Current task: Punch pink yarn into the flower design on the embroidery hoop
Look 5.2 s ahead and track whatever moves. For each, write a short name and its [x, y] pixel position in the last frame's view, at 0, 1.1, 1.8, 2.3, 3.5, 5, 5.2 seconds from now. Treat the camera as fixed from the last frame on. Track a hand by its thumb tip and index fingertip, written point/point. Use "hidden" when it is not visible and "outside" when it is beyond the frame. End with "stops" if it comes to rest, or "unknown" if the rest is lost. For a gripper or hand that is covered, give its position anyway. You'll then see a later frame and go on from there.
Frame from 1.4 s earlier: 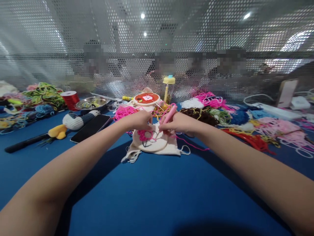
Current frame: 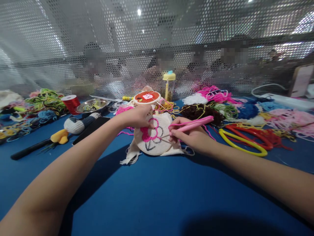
embroidery hoop with pink flower design: [154, 135] [154, 136] [153, 137] [152, 120] [156, 135] [156, 141] [155, 142]
pink punch needle threaded with yarn: [192, 125] [189, 146] [177, 153] [182, 128] [181, 150] [196, 124] [193, 127]
left hand: [155, 128]/[150, 118] [156, 126]/[153, 117] [160, 122]/[156, 117] [149, 104]/[150, 103] [157, 119]/[150, 121] [145, 133]/[145, 130] [145, 133]/[146, 130]
right hand: [170, 132]/[171, 131] [171, 145]/[170, 145] [166, 148]/[159, 145] [170, 128]/[177, 107] [170, 140]/[165, 139] [177, 130]/[175, 131] [174, 133]/[173, 134]

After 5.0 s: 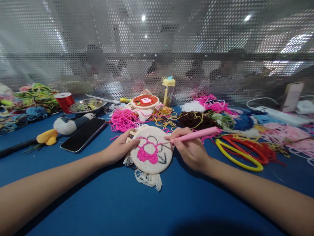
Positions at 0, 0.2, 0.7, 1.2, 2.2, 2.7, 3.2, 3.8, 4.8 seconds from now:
pink punch needle threaded with yarn: [195, 135] [191, 138] [178, 152] [194, 138] [188, 136] [180, 149] [179, 139] [190, 126] [191, 130]
right hand: [174, 140]/[173, 141] [171, 143]/[170, 144] [161, 151]/[166, 152] [171, 141]/[174, 147] [169, 141]/[176, 148] [164, 149]/[169, 153] [165, 144]/[168, 148] [170, 137]/[176, 142] [170, 141]/[177, 144]

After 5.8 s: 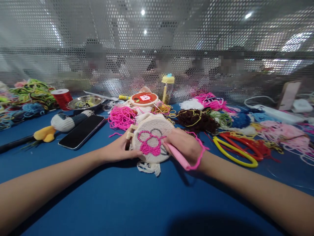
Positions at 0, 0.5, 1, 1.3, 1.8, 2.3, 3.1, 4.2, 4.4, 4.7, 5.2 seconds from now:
embroidery hoop with pink flower design: [153, 140] [150, 132] [151, 132] [151, 132] [151, 132] [151, 132] [151, 134] [151, 134] [152, 134] [152, 134] [154, 136]
pink punch needle threaded with yarn: [177, 155] [182, 152] [192, 145] [190, 144] [192, 139] [181, 154] [190, 149] [198, 145] [199, 145] [198, 144] [184, 152]
left hand: [144, 151]/[144, 137] [141, 137]/[137, 129] [140, 137]/[139, 128] [140, 138]/[140, 127] [140, 138]/[141, 122] [141, 140]/[142, 123] [144, 145]/[140, 126] [145, 144]/[141, 121] [145, 143]/[141, 121] [146, 142]/[139, 118] [145, 147]/[147, 125]
right hand: [165, 145]/[164, 148] [167, 141]/[166, 142] [169, 138]/[172, 139] [168, 138]/[171, 140] [169, 136]/[172, 138] [163, 143]/[170, 147] [169, 139]/[170, 140] [171, 137]/[176, 141] [172, 136]/[176, 140] [172, 136]/[176, 140] [167, 139]/[164, 141]

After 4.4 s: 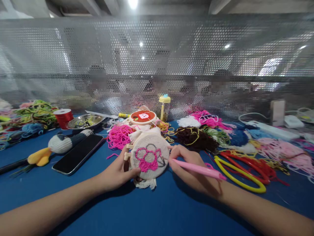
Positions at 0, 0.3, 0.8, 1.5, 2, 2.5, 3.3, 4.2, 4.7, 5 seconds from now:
embroidery hoop with pink flower design: [150, 157] [150, 157] [152, 159] [150, 159] [150, 159] [150, 160] [150, 158] [150, 161] [146, 172] [147, 171]
pink punch needle threaded with yarn: [197, 169] [197, 168] [183, 178] [196, 167] [199, 164] [183, 178] [198, 165] [177, 187] [182, 182] [187, 166]
left hand: [143, 168]/[139, 142] [144, 166]/[137, 139] [143, 171]/[145, 147] [145, 166]/[140, 146] [144, 166]/[141, 144] [143, 169]/[142, 145] [142, 168]/[142, 146] [143, 175]/[147, 164] [133, 174]/[141, 153] [133, 173]/[142, 152]
right hand: [170, 159]/[174, 164] [170, 159]/[174, 163] [165, 163]/[163, 165] [171, 160]/[175, 164] [171, 159]/[176, 163] [162, 166]/[165, 168] [169, 160]/[174, 165] [161, 168]/[156, 167] [160, 185]/[158, 184] [162, 172]/[163, 177]

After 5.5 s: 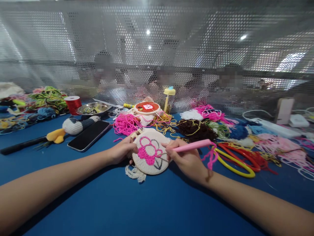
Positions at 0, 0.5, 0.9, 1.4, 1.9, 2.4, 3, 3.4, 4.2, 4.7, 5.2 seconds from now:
embroidery hoop with pink flower design: [151, 152] [150, 152] [151, 153] [155, 162] [154, 182] [152, 191] [152, 191] [151, 191] [153, 195] [151, 190] [151, 188]
pink punch needle threaded with yarn: [191, 146] [183, 170] [182, 176] [182, 179] [195, 221] [204, 235] [217, 231] [218, 231] outside outside outside
left hand: [139, 152]/[146, 138] [139, 153]/[146, 135] [139, 155]/[146, 135] [142, 161]/[153, 138] [143, 191]/[144, 170] [137, 194]/[142, 172] [137, 195]/[142, 173] [136, 194]/[141, 175] [137, 204]/[143, 173] [134, 195]/[141, 172] [134, 194]/[140, 172]
right hand: [166, 149]/[168, 155] [159, 161]/[167, 167] [159, 159]/[166, 168] [156, 173]/[163, 168] [164, 202]/[163, 199] [165, 216]/[165, 214] [174, 215]/[176, 217] [173, 211]/[177, 215] [162, 213]/[159, 203] [179, 214]/[179, 216] [180, 211]/[179, 213]

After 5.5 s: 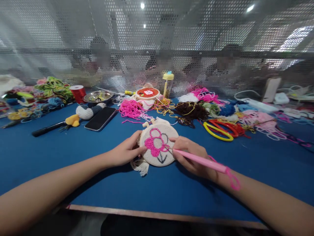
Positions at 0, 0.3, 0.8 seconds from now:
pink punch needle threaded with yarn: [200, 160] [194, 161] [190, 166]
right hand: [174, 152]/[173, 152] [171, 153]/[170, 153] [169, 154]/[167, 152]

